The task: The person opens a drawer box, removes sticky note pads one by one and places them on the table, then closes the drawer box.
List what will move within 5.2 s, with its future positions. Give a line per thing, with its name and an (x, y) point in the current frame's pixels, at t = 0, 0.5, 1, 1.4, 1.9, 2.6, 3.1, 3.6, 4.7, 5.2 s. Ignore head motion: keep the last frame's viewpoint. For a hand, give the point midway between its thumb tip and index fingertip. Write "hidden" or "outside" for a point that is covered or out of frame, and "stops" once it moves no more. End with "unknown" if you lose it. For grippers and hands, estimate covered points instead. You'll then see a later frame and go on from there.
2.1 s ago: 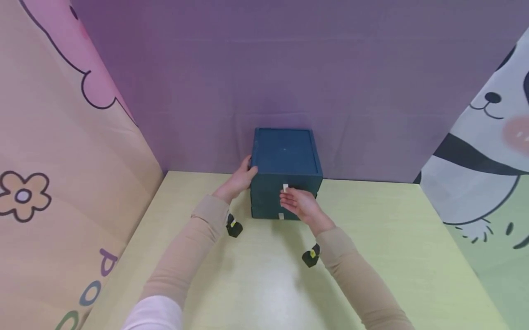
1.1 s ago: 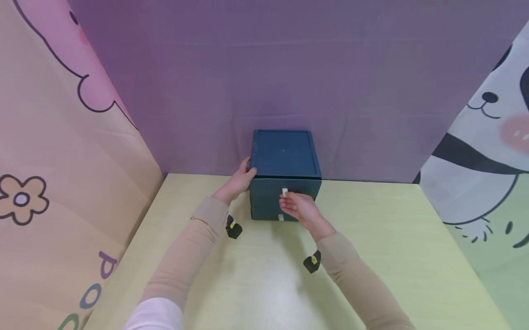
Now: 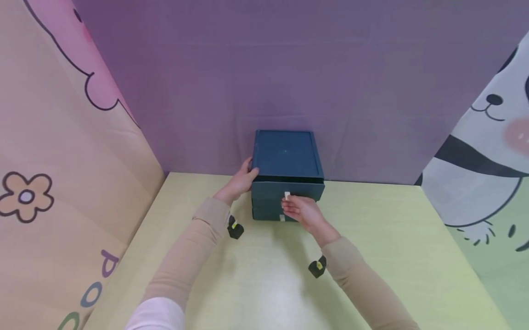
dark blue drawer with white pull tab: (288, 191) (288, 192) (289, 194) (289, 196) (289, 197) (289, 199) (289, 199) stops
right hand: (285, 198) (287, 200) (286, 203) (287, 204) (287, 206) (287, 208) (287, 209) (286, 209) (287, 214) (287, 216)

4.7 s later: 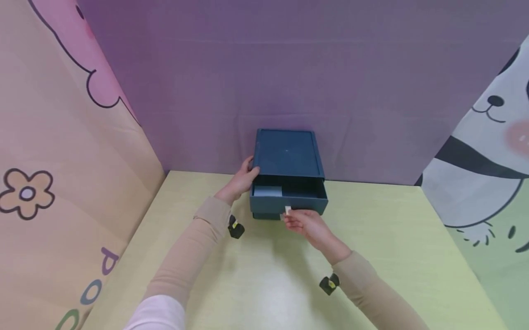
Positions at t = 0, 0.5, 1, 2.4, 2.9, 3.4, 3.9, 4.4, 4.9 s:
right hand: (287, 213) (286, 216) (287, 217) (288, 226) (287, 228) (288, 230) (287, 233) (287, 236) (287, 238)

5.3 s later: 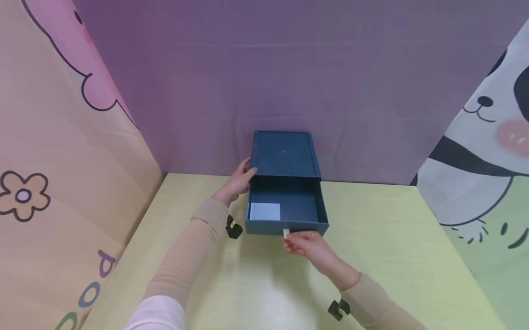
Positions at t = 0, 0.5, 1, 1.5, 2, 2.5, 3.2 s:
right hand: (285, 240) (285, 241) (286, 243) (283, 255) (282, 257) (287, 229) (278, 192)

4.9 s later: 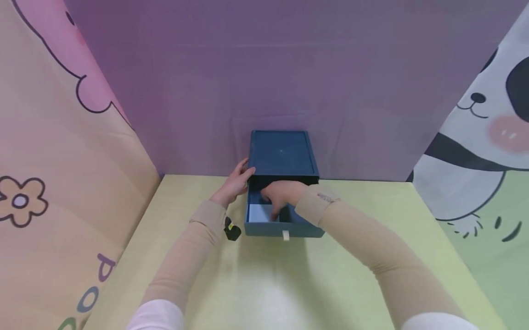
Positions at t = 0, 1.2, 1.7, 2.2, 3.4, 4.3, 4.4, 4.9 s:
light blue sticky note pad: (263, 214) (262, 214) (263, 213) (263, 212) (264, 209) (267, 202) (266, 198) (273, 190)
right hand: (268, 211) (269, 212) (269, 213) (273, 214) (272, 201) (271, 187) (271, 184) (279, 179)

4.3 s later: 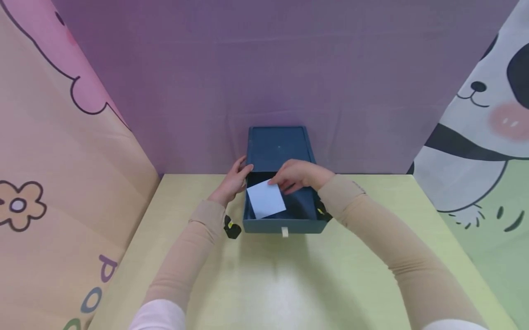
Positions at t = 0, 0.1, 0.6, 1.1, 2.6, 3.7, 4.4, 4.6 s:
light blue sticky note pad: (266, 199) (265, 195) (272, 187) (279, 185) (324, 189) (346, 205) (343, 220) (343, 223)
right hand: (270, 184) (270, 181) (278, 176) (285, 174) (329, 180) (353, 199) (351, 215) (351, 216)

